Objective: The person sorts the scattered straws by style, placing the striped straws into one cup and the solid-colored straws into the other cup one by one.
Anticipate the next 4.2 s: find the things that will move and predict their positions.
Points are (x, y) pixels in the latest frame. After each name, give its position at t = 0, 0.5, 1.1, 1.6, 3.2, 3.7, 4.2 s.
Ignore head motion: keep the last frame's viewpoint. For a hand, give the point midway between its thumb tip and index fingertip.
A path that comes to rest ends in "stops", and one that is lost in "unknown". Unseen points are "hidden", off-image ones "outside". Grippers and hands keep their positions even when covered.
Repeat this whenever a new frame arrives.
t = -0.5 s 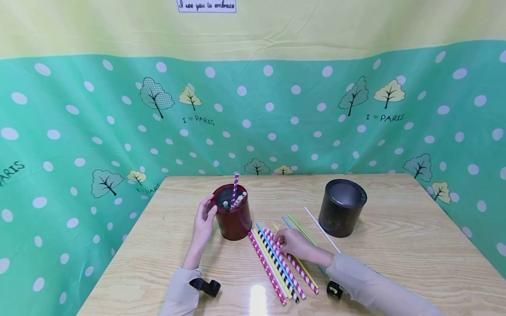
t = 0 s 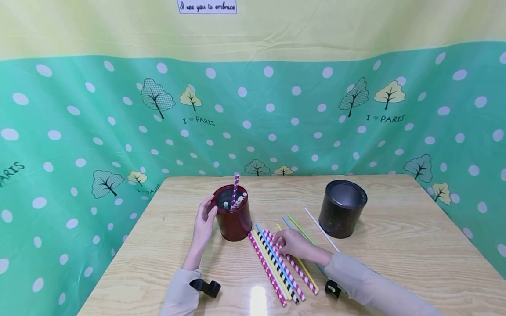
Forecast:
dark pink and white striped straw: (293, 261) (291, 261) (291, 257) (286, 251) hidden (267, 205) (264, 191)
right hand: (273, 250) (274, 248) (275, 243) (273, 235) unknown

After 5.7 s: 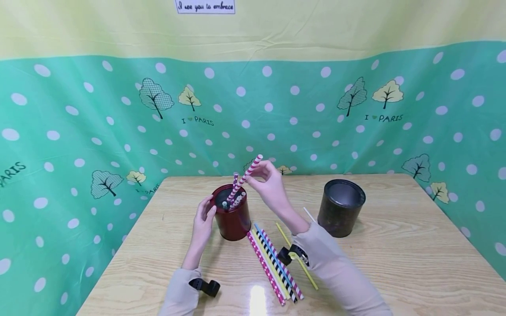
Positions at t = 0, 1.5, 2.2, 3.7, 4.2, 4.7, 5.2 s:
right hand: (245, 174) (258, 213) (263, 233) (267, 248) stops

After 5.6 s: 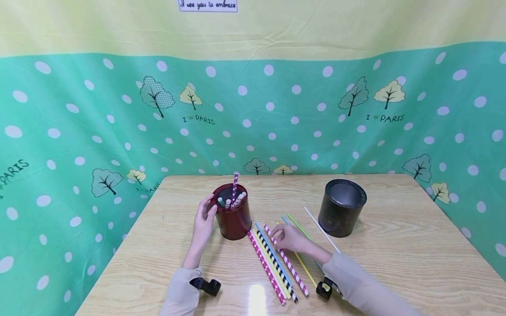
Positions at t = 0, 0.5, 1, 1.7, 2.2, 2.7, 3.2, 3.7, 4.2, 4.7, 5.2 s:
light pink and white striped straw: (285, 260) (279, 233) (273, 215) (266, 196) (264, 184) (260, 173) (251, 174) (243, 180) hidden hidden hidden
right hand: (270, 245) (270, 215) (268, 195) (268, 182) (268, 172) (267, 162) (257, 165) (248, 171) (252, 178) (257, 208) (259, 227)

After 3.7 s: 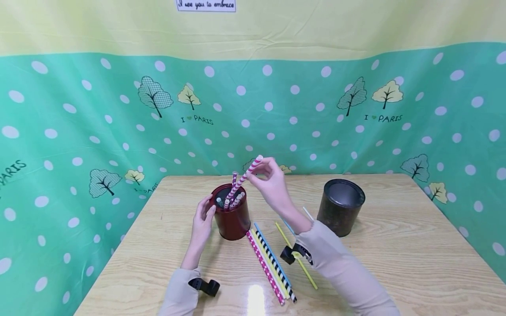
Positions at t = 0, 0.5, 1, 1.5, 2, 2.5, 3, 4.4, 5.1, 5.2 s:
black and white striped straw: (275, 265) (275, 265) (275, 265) (275, 265) (275, 265) (275, 265) (276, 265) (280, 258) (278, 254) (277, 253)
right hand: (247, 171) (251, 178) (256, 208) (258, 227) (259, 238) (259, 243) (260, 247) (262, 247) (261, 242) (261, 240)

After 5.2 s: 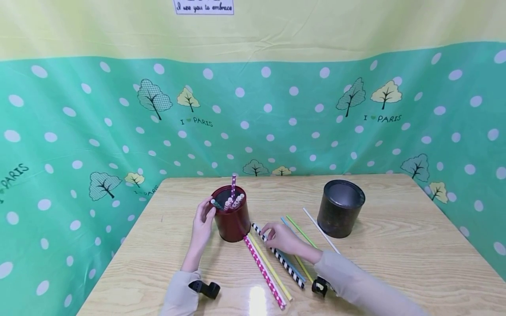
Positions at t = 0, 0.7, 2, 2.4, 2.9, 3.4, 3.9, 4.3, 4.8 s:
black and white striped straw: (277, 255) (274, 243) (267, 198) (264, 181) (255, 170) (244, 178) (233, 192) stops
right hand: (261, 242) (261, 226) (268, 183) (269, 168) (260, 163) (249, 169) (249, 174) (256, 191) (254, 226)

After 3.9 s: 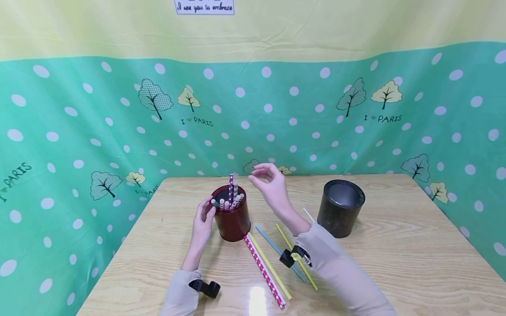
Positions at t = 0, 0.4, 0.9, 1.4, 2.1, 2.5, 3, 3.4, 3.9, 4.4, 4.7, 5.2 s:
thick pale yellow straw: (269, 265) (269, 265) (269, 265) (269, 265) (269, 265) (269, 265) (271, 265) (271, 264) (271, 264) (271, 260) (272, 257) (271, 247)
right hand: (249, 174) (256, 191) (254, 226) (254, 244) (257, 253) (257, 255) (257, 256) (256, 257) (257, 256) (258, 251) (260, 246) (263, 234)

